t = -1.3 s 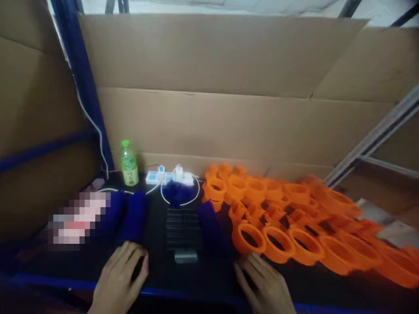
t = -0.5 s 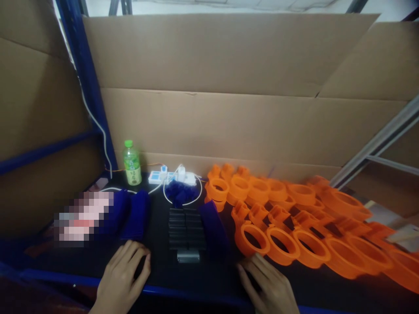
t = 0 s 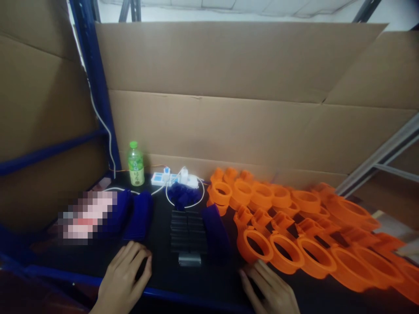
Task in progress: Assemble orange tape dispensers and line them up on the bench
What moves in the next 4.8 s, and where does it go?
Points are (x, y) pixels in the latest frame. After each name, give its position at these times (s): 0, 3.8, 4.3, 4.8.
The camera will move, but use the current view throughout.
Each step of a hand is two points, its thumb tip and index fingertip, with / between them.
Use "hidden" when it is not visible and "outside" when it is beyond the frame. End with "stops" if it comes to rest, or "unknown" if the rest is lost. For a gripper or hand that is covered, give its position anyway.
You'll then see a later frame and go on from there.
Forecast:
orange tape dispenser body: (345, 209) hidden (154, 271) (150, 273)
left hand: (148, 257)/(152, 257) (168, 277)/(166, 229) (145, 234)/(159, 225) (158, 225)/(165, 229)

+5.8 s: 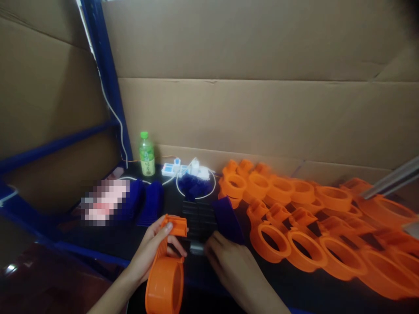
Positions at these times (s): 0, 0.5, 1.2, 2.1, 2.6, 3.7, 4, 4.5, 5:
orange tape dispenser body: (165, 265) (165, 266) (165, 270) (166, 277) (166, 279) (168, 283) stops
silver serrated metal blade: hidden (199, 238) (201, 240) (204, 248) (204, 250) (198, 251) (197, 250) (194, 249) (192, 247)
left hand: (174, 221)/(181, 221) (175, 221)/(182, 222) (178, 232)/(184, 223) (182, 244)/(189, 234) (184, 248)/(191, 237) (189, 257)/(195, 241) (190, 258)/(193, 251) (190, 259)/(192, 254) (192, 260)/(190, 257)
right hand: (213, 248)/(209, 252) (211, 242)/(209, 245) (207, 240)/(208, 246) (212, 247)/(213, 255) (213, 249)/(214, 257) (206, 248)/(209, 259) (203, 248)/(205, 258) (202, 247)/(203, 256) (199, 247)/(200, 255)

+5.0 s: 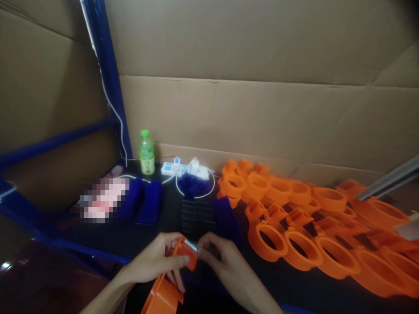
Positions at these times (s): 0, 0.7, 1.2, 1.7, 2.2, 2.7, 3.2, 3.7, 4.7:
orange tape dispenser body: (166, 282) (166, 282) (166, 282) (160, 263) (161, 263) (161, 263) (161, 262) (163, 263) (167, 271)
silver serrated metal blade: (191, 245) (188, 243) (187, 241) (169, 215) (171, 216) (172, 216) (171, 216) (174, 218) (177, 222)
small black plastic insert: hidden hidden hidden hidden hidden hidden hidden (195, 225) (178, 230)
left hand: (191, 258)/(190, 255) (191, 259)/(189, 256) (191, 258)/(189, 255) (167, 218)/(177, 217) (170, 219)/(178, 216) (170, 218)/(179, 217) (170, 218)/(179, 218) (173, 220)/(180, 220) (179, 230)/(182, 225)
right hand: (198, 245)/(199, 253) (195, 245)/(196, 251) (195, 243)/(195, 249) (197, 222)/(192, 219) (195, 230)/(190, 227) (196, 230)/(189, 225) (196, 229)/(191, 225) (204, 229)/(198, 222) (189, 234)/(181, 229)

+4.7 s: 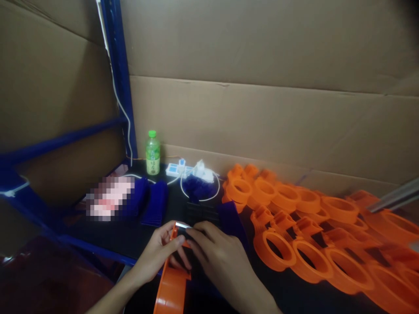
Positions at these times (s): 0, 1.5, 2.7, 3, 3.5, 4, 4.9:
silver serrated metal blade: (183, 225) (182, 225) (183, 225) (183, 225) (182, 224) (176, 219) (172, 215)
small black plastic insert: (184, 233) (182, 231) (183, 233) (183, 233) (183, 232) (178, 226) (173, 221)
small blue plastic side cap: hidden hidden hidden hidden (207, 180) (195, 201) (181, 221)
left hand: (185, 233)/(187, 228) (185, 231)/(189, 221) (181, 228)/(184, 226) (182, 228)/(186, 228) (181, 227)/(185, 227) (177, 223)/(180, 222) (172, 219)/(173, 216)
right hand: (195, 238)/(187, 232) (191, 241)/(181, 231) (206, 184)/(208, 179) (206, 184)/(208, 179) (208, 178)/(212, 176) (203, 199)/(200, 200) (189, 232)/(185, 225)

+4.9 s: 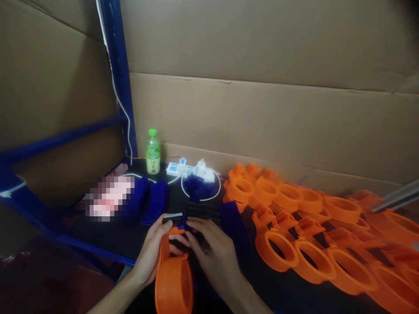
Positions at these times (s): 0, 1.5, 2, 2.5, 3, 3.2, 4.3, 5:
orange tape dispenser body: (172, 269) (172, 272) (174, 277) (191, 283) (191, 269) (191, 267) (194, 270) (195, 270)
small blue plastic side cap: (183, 222) (183, 227) (184, 231) (182, 238) (175, 230) (173, 228) (167, 231) (168, 234)
long blue plastic cover: (234, 224) (234, 224) (234, 224) (234, 224) (232, 222) (233, 222) (201, 242) (201, 243)
left hand: (173, 220)/(174, 216) (175, 222)/(177, 222) (177, 227)/(184, 223) (182, 236)/(187, 231) (178, 229)/(183, 223) (176, 227)/(181, 221) (175, 228)/(174, 213) (180, 235)/(177, 220)
right hand: (191, 233)/(186, 226) (193, 241)/(184, 231) (193, 244)/(185, 237) (200, 255)/(190, 233) (240, 216)/(242, 201) (244, 214)/(242, 201) (196, 252)/(192, 234) (196, 249)/(191, 233)

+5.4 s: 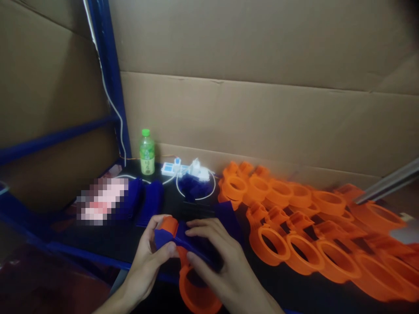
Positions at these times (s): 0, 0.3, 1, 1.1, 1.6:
orange tape dispenser body: (191, 270) (192, 273) (178, 269) (179, 270) (182, 269)
small blue plastic side cap: (163, 238) (164, 246) (170, 292) (171, 293) (176, 290)
long blue plastic cover: (196, 243) (193, 244) (202, 280) (203, 281) (208, 279)
left hand: (177, 240)/(171, 223) (178, 246)/(171, 224) (184, 305)/(180, 235) (185, 308)/(182, 236) (188, 304)/(187, 235)
right hand: (192, 250)/(186, 235) (194, 253)/(190, 238) (197, 256)/(195, 244) (198, 255)/(197, 245) (201, 248)/(205, 245)

